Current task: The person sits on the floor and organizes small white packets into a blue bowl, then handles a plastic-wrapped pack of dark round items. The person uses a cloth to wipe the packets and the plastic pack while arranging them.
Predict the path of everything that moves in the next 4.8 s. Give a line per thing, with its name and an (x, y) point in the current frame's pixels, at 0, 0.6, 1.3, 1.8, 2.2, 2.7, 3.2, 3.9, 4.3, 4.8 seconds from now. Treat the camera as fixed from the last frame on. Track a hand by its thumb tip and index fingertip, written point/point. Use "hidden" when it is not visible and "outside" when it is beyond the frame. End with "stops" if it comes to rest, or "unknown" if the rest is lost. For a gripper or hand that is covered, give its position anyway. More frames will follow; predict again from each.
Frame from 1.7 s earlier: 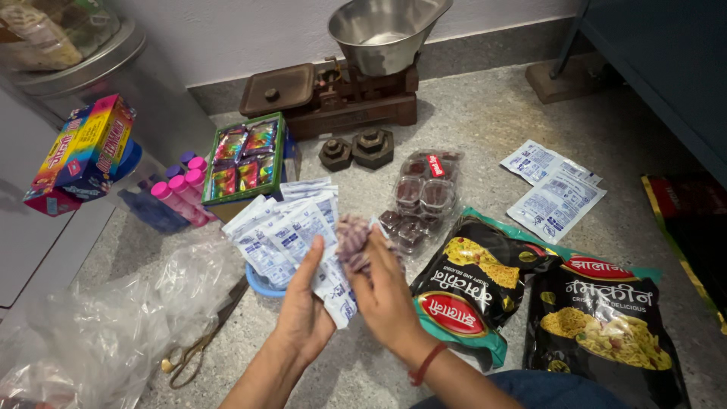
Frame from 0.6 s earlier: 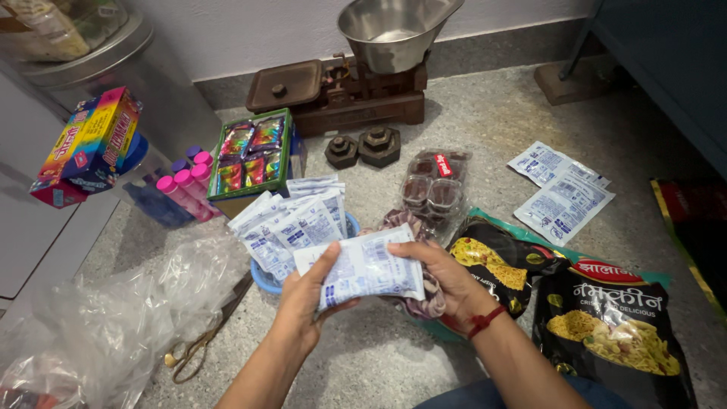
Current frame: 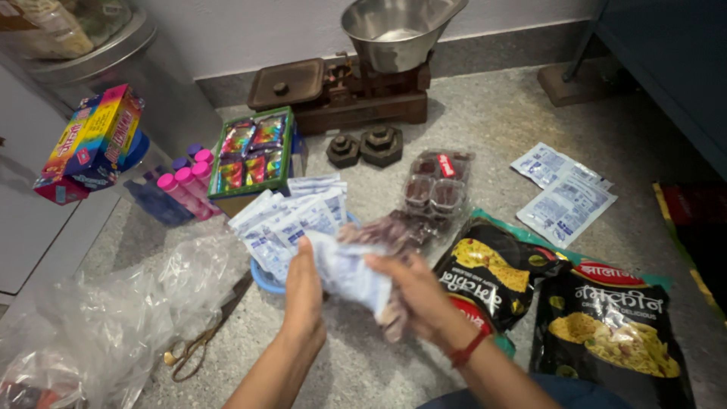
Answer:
purple checked cloth: (386, 256) (336, 256) (376, 236) (325, 268) (333, 260) (352, 277) (391, 281) (388, 266) stops
blue and white detergent sachet: (346, 270) (347, 286) (353, 295) (327, 289) (331, 283) (329, 299) (349, 278) (287, 256) (290, 259) (293, 253)
left hand: (301, 243)/(327, 247) (304, 238)/(357, 241) (300, 238)/(366, 242) (270, 232)/(331, 237) (290, 240)/(327, 237) (301, 261)/(329, 267) (335, 265)/(338, 258) (274, 250)/(275, 247) (286, 260)/(264, 228) (276, 235)/(267, 223)
right hand: (372, 258)/(364, 249) (333, 282)/(346, 245) (385, 256)/(382, 231) (349, 303)/(330, 258) (356, 293)/(333, 263) (372, 301)/(351, 268) (359, 292)/(365, 276) (371, 267)/(377, 254) stops

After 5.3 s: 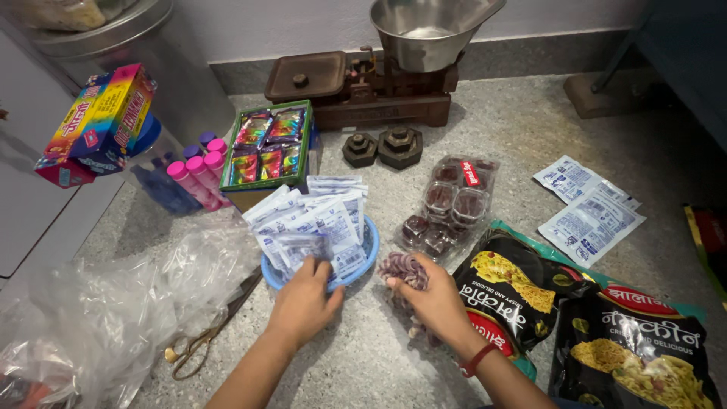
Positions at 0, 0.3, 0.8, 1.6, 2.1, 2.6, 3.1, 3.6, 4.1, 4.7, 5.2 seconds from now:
purple checked cloth: (403, 276) (403, 279) (395, 299) (419, 293) (429, 304) (421, 316) (421, 319) (421, 321) (422, 322) (453, 297) (642, 231)
blue and white detergent sachet: (303, 251) (302, 240) (333, 241) (362, 281) (364, 259) (324, 230) (303, 257) (313, 254) (309, 240) (311, 237) (303, 244)
left hand: (339, 288)/(330, 269) (323, 269)/(323, 237) (326, 225)/(318, 221) (330, 271)/(344, 270) (316, 256)/(332, 254) (316, 237)/(308, 223) (299, 260)/(296, 241) (302, 246)/(292, 231) (335, 264)/(317, 240) (332, 260)/(302, 237) (334, 250)/(316, 234)
right hand: (388, 281)/(396, 266) (383, 284)/(388, 272) (387, 281)/(386, 265) (390, 290)/(402, 295) (400, 270)/(402, 274) (395, 278)/(393, 278) (396, 280)/(393, 280) (396, 283)/(395, 283) (400, 287)/(397, 289) (441, 265)/(438, 254) (558, 228)/(542, 210)

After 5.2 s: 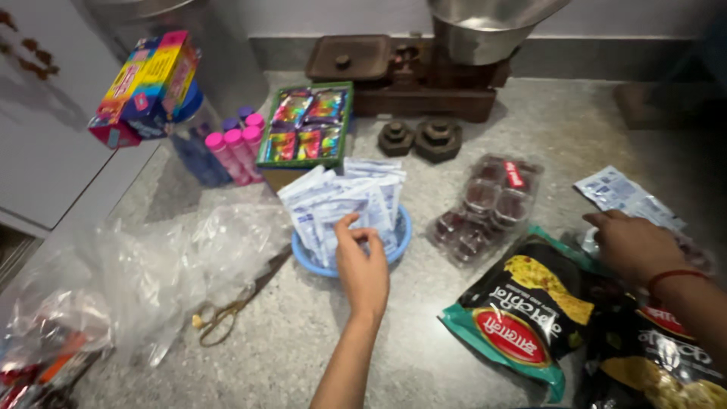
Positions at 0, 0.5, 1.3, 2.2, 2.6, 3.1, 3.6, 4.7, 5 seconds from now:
purple checked cloth: (693, 252) (663, 225) (565, 153) (335, 185) (358, 256) (372, 218) (355, 204) (346, 258) (433, 243)
blue and white detergent sachet: (593, 240) (567, 218) (484, 150) (367, 259) (363, 231) (370, 260) (357, 252) (337, 234) (343, 250)
left hand: (373, 234)/(357, 215) (373, 232)/(364, 218) (375, 200)/(378, 197) (303, 216)/(333, 185) (295, 231)/(353, 206) (301, 231)/(350, 196) (287, 233)/(341, 200) (267, 234)/(326, 208) (276, 236)/(330, 201)
right hand: (600, 239)/(585, 219) (616, 261)/(598, 245) (542, 105)/(563, 116) (322, 167)/(333, 160) (334, 280)/(349, 236) (333, 242)/(311, 214) (357, 216)/(358, 190) (366, 280)/(342, 242) (383, 230)/(385, 211)

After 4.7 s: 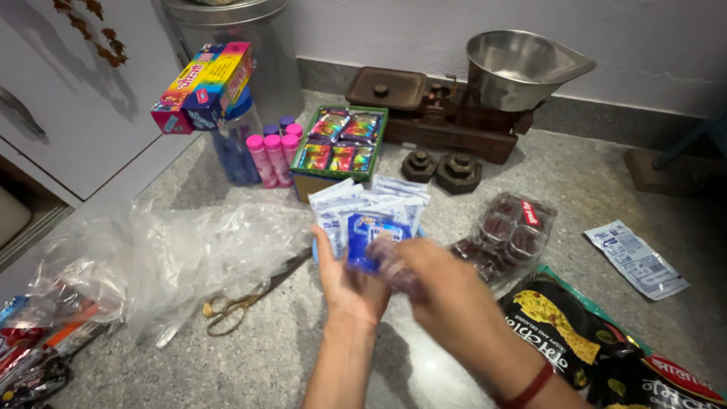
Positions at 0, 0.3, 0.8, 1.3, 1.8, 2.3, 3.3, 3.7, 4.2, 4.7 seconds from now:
purple checked cloth: (392, 261) (477, 256) (428, 237) (427, 247) (414, 215) (414, 280) (461, 290) (423, 188) (402, 206) (392, 212)
blue and white detergent sachet: (375, 243) (386, 255) (390, 271) (426, 247) (400, 274) (371, 248) (396, 277) (400, 212) (383, 235) (386, 236)
left hand: (312, 233)/(366, 218) (324, 235)/(372, 211) (331, 229)/(391, 206) (344, 245)/(388, 221) (337, 230)/(404, 214) (309, 250)/(363, 242) (338, 247)/(399, 235) (340, 227)/(332, 219) (342, 242)/(330, 232) (359, 253)/(340, 237)
right hand: (408, 283)/(390, 246) (433, 238)/(432, 223) (396, 263)/(408, 221) (358, 256)/(354, 232) (417, 222)/(413, 205) (340, 284)/(345, 257) (433, 262)/(433, 261) (438, 203)/(419, 185) (412, 216)/(399, 206) (414, 219)/(398, 202)

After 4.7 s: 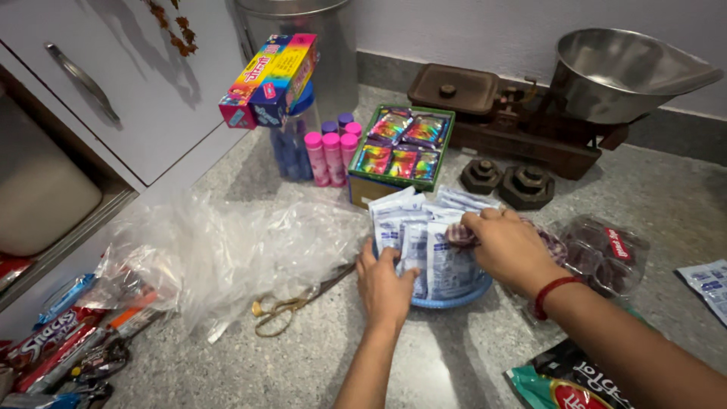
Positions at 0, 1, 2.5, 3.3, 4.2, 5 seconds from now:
purple checked cloth: (461, 234) (465, 233) (428, 286) (445, 291) (585, 245) (661, 324)
blue and white detergent sachet: (452, 260) (453, 256) (462, 245) (463, 248) (463, 248) (493, 236)
left hand: (417, 273)/(398, 254) (407, 275)/(394, 258) (412, 280)/(366, 248) (431, 298)/(428, 279) (454, 296)/(455, 274) (486, 269)/(491, 247)
right hand: (487, 246)/(468, 223) (489, 234)/(478, 222) (448, 296)/(444, 274) (463, 305)/(450, 283) (576, 264)/(587, 247) unknown

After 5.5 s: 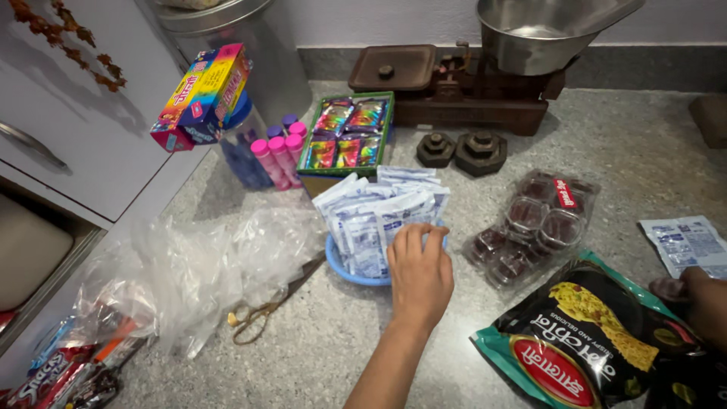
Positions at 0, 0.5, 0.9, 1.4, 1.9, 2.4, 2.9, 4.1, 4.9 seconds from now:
purple checked cloth: (670, 291) outside outside (539, 238) (440, 209) (445, 266) (464, 246) (465, 291) (491, 262)
blue and white detergent sachet: (406, 218) (384, 253) stops
blue and white detergent sachet: (687, 249) (700, 243) (662, 227) (487, 235) (456, 194) (406, 233) (435, 225) (412, 244) (453, 285)
left hand: (442, 252)/(445, 231) (448, 257)/(452, 234) (535, 290)/(509, 220) (495, 262)/(475, 220) (416, 229)/(457, 199) (348, 228)/(412, 200) (384, 240)/(447, 220) (362, 247)/(422, 229) (434, 249)/(468, 248)
right hand: (673, 274)/(679, 280) (725, 217)/(726, 216) (718, 173)/(720, 149) (529, 189)/(521, 182) (418, 234)/(436, 204) (449, 289)/(438, 248) (415, 268)/(398, 232) (417, 300)/(423, 256) (474, 254)/(478, 253)

